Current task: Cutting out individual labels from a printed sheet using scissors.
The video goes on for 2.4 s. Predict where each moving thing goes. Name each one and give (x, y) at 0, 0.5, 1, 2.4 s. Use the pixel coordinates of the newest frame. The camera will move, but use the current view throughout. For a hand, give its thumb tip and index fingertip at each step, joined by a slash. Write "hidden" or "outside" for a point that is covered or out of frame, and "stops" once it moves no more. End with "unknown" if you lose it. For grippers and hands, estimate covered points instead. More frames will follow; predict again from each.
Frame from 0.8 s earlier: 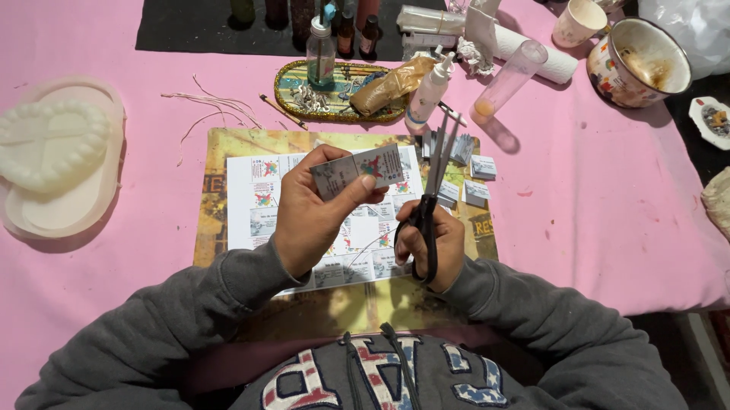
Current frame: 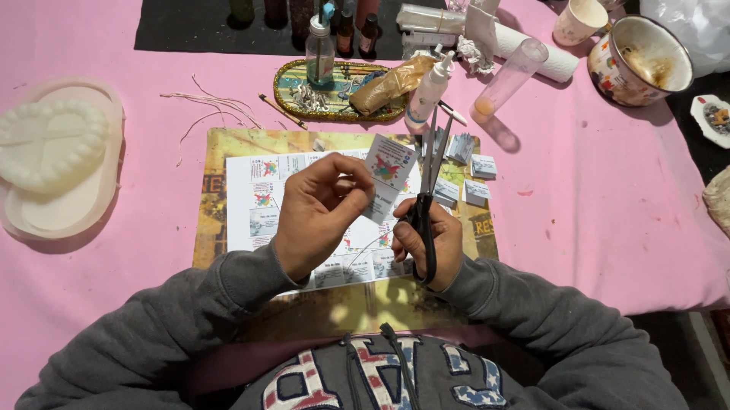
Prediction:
black-handled scissors: (424, 198) (405, 214) stops
printed paper label with colorful logo: (382, 178) (372, 149) (378, 156) (375, 157)
left hand: (368, 193)/(369, 183) (366, 187)/(366, 156) (371, 193)/(373, 164) (373, 193)/(372, 163)
right hand: (398, 225)/(396, 215) (409, 261)/(379, 226) (402, 261)/(378, 232) (391, 255)/(385, 239)

